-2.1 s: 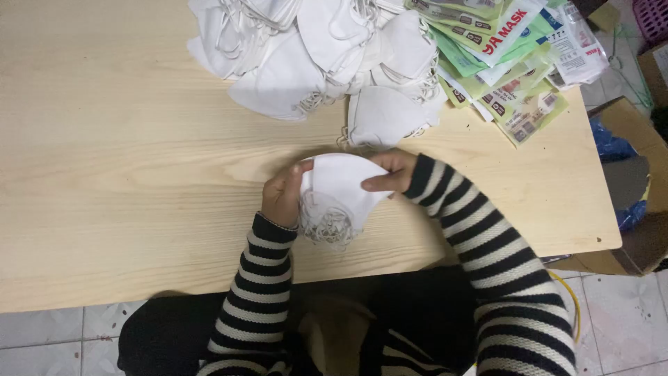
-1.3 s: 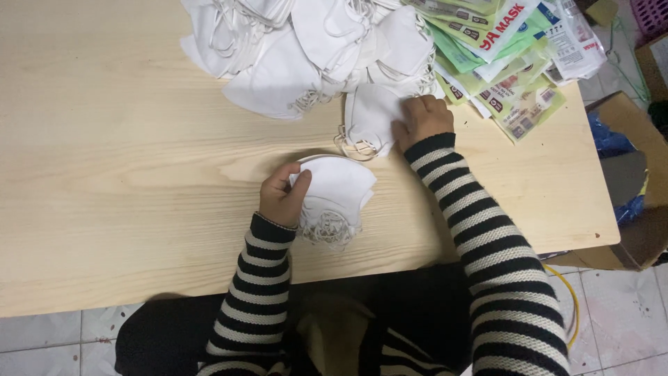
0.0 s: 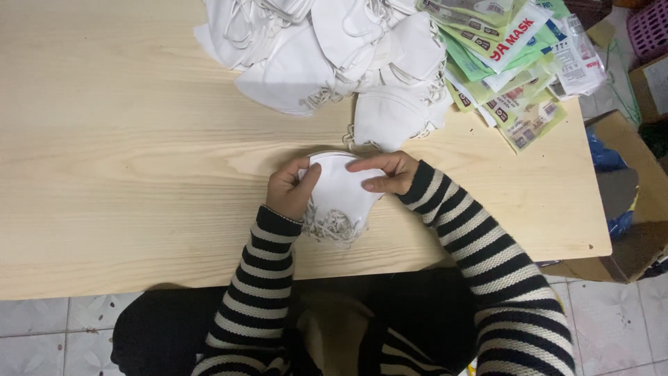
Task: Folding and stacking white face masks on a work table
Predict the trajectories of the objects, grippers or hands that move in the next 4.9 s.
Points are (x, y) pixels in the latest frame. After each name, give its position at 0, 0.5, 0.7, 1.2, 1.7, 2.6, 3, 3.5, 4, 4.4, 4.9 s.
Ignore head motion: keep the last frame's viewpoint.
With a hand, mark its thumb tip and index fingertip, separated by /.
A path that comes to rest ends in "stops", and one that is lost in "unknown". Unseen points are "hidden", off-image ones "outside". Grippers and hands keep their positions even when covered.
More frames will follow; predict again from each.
white face mask: (390, 117) (381, 120) (380, 125) (384, 125) (362, 174) hidden hidden hidden hidden hidden hidden
white face mask: hidden hidden hidden hidden (392, 114) (381, 120) (394, 117) (376, 162) (357, 178) (358, 182) (349, 184)
left hand: (312, 167)/(316, 166) (313, 168)/(312, 166) (313, 168)/(311, 166) (313, 168)/(311, 166) (313, 166)/(312, 167) (317, 171)/(309, 144) (320, 172)/(324, 165) (314, 161)/(323, 164) (315, 163)/(322, 161) (314, 165)/(322, 156) (316, 155)/(331, 163)
right hand: (363, 185)/(349, 163) (387, 139)/(404, 101) (390, 133)/(401, 113) (408, 126)/(412, 113) (391, 159)/(388, 156) (390, 139)/(408, 101) (416, 113)/(419, 108) (398, 144)/(400, 125) (379, 158)/(376, 149) (380, 164)/(380, 142) (376, 169)/(375, 156)

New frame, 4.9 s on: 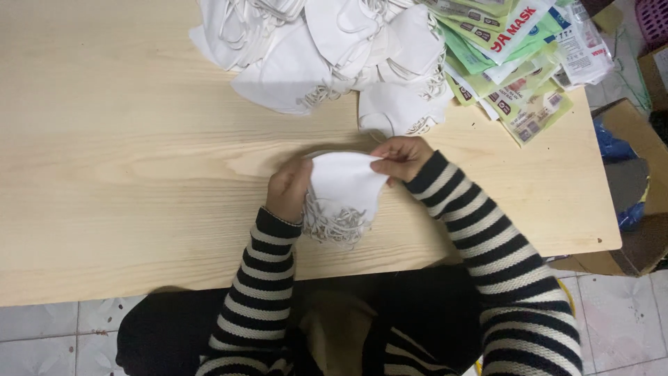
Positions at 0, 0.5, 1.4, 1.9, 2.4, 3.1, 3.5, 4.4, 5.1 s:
stack of white face masks: (339, 201) (342, 195) (339, 210) (339, 216) (332, 197) (375, 103) stops
white face mask: (394, 109) (383, 108) (351, 171) (339, 169) (280, 148) (327, 171) (327, 172) (305, 164) (307, 164)
white face mask: hidden hidden hidden hidden hidden (382, 108) (394, 112) (387, 171) (367, 190)
left hand: (310, 156)/(326, 163) (313, 162)/(318, 157) (305, 160)/(319, 162) (305, 156)/(310, 145) (241, 155)/(255, 152) (292, 153)/(301, 151) (294, 156)/(303, 153) (273, 152)/(284, 151) (276, 160)/(285, 159)
right hand: (373, 167)/(372, 155) (391, 126)/(410, 83) (371, 152)/(374, 152) (365, 157)/(371, 147) (334, 210)/(333, 152) (388, 123)/(402, 69) (392, 119)/(407, 84) (398, 166)/(398, 146) (381, 181)/(378, 159)

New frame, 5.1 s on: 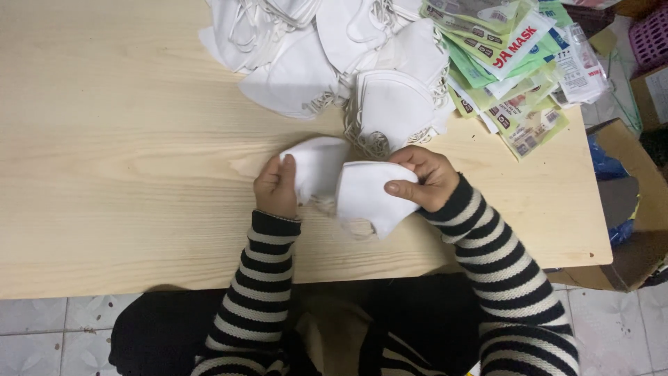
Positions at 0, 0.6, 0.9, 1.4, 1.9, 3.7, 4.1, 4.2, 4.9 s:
white face mask: (374, 195) (349, 196) (349, 196) hidden hidden hidden hidden hidden hidden
small stack of white face masks: hidden (344, 196) (347, 196) (341, 189) (340, 187) (344, 173) (322, 160) (328, 155) (324, 165)
white face mask: (396, 110) (396, 110) (396, 110) (387, 112) (396, 125) hidden hidden hidden hidden
left hand: (282, 162)/(291, 161) (319, 167)/(336, 170) (331, 177)/(338, 179) (318, 166)/(330, 171) (319, 160)/(327, 160) (321, 148)/(323, 154) (297, 136)/(304, 130) (300, 135)/(308, 133) (297, 146)/(303, 135)
right hand: (388, 188)/(385, 165) (360, 187)/(361, 171) (356, 185)/(357, 171) (385, 136)/(405, 89) (404, 118)/(413, 106) unknown

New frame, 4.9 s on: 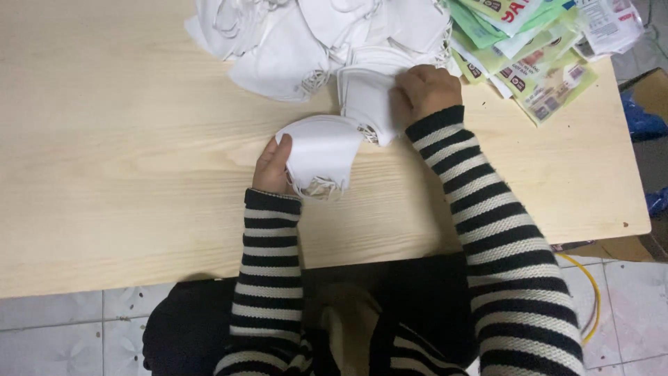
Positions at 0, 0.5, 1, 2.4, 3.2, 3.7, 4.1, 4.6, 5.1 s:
small stack of white face masks: (319, 153) (314, 152) (316, 155) (305, 162) (322, 163) (327, 162) (317, 160) (317, 167) (314, 173)
white face mask: (372, 102) (379, 99) (380, 101) (348, 153) hidden hidden hidden hidden hidden
white face mask: hidden hidden hidden (373, 88) (359, 98) (366, 101) (373, 104) (336, 152) (345, 159)
left hand: (288, 135)/(296, 123) (280, 136)/(285, 127) (282, 136)/(288, 128) (283, 136)/(293, 134) (299, 142)/(304, 136) (302, 148)/(296, 127) (294, 143)/(297, 133) (295, 139)/(306, 140) (297, 141)/(309, 147)
right hand: (396, 86)/(397, 77) (411, 79)/(411, 72) (391, 109)/(408, 79) (357, 138)/(356, 127) (370, 108)/(382, 73) (384, 108)/(395, 76) (396, 86)/(401, 73) (352, 132)/(354, 120) (356, 129)/(358, 120)

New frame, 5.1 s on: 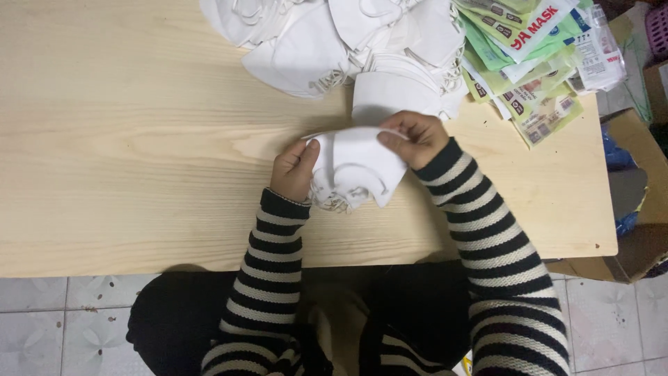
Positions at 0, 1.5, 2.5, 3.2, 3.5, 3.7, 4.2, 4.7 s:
small stack of white face masks: (326, 173) (347, 171) (344, 169) (345, 171) (344, 168) (342, 167) (338, 158) (337, 176)
white face mask: (392, 97) (381, 106) (398, 106) (348, 163) hidden hidden hidden hidden
white face mask: hidden hidden hidden (403, 103) (389, 108) (389, 108) (396, 112) (365, 151)
left hand: (313, 140)/(324, 147) (326, 156)/(324, 140) (323, 153)/(330, 143) (321, 143)/(325, 143) (320, 144)/(322, 145) (319, 144)/(317, 144) (307, 142)/(314, 143) (313, 146)/(324, 146)
right hand: (376, 134)/(378, 125) (389, 124)/(409, 79) (421, 90)/(421, 85) (367, 132)/(366, 131) (395, 117)/(411, 79) (395, 121)/(413, 83) (416, 98)/(421, 89) (383, 128)/(391, 117)

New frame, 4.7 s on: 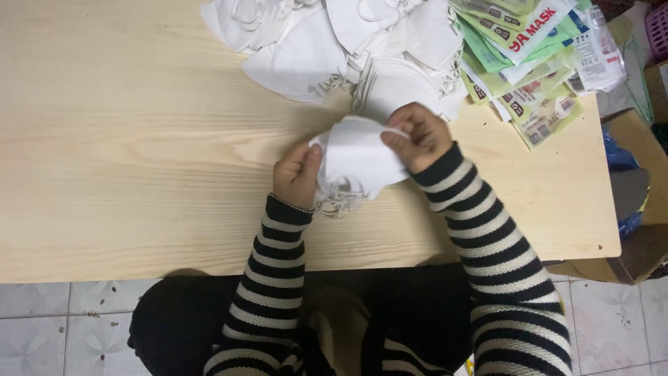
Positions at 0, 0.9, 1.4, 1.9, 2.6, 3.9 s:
small stack of white face masks: (336, 180) (350, 176) (350, 178) (344, 175) (344, 170) (342, 170)
white face mask: (363, 155) (354, 176) (353, 178) (356, 165) (348, 166) hidden
left hand: (312, 150)/(323, 150) (316, 147)/(328, 165) (327, 150)/(342, 148) (311, 145)/(321, 138) (308, 143)/(323, 136) (315, 142)/(328, 146)
right hand: (381, 132)/(388, 121) (371, 152)/(371, 148) (369, 153)/(369, 150) (378, 141)/(381, 133) (362, 145)/(367, 137) (396, 121)/(416, 75)

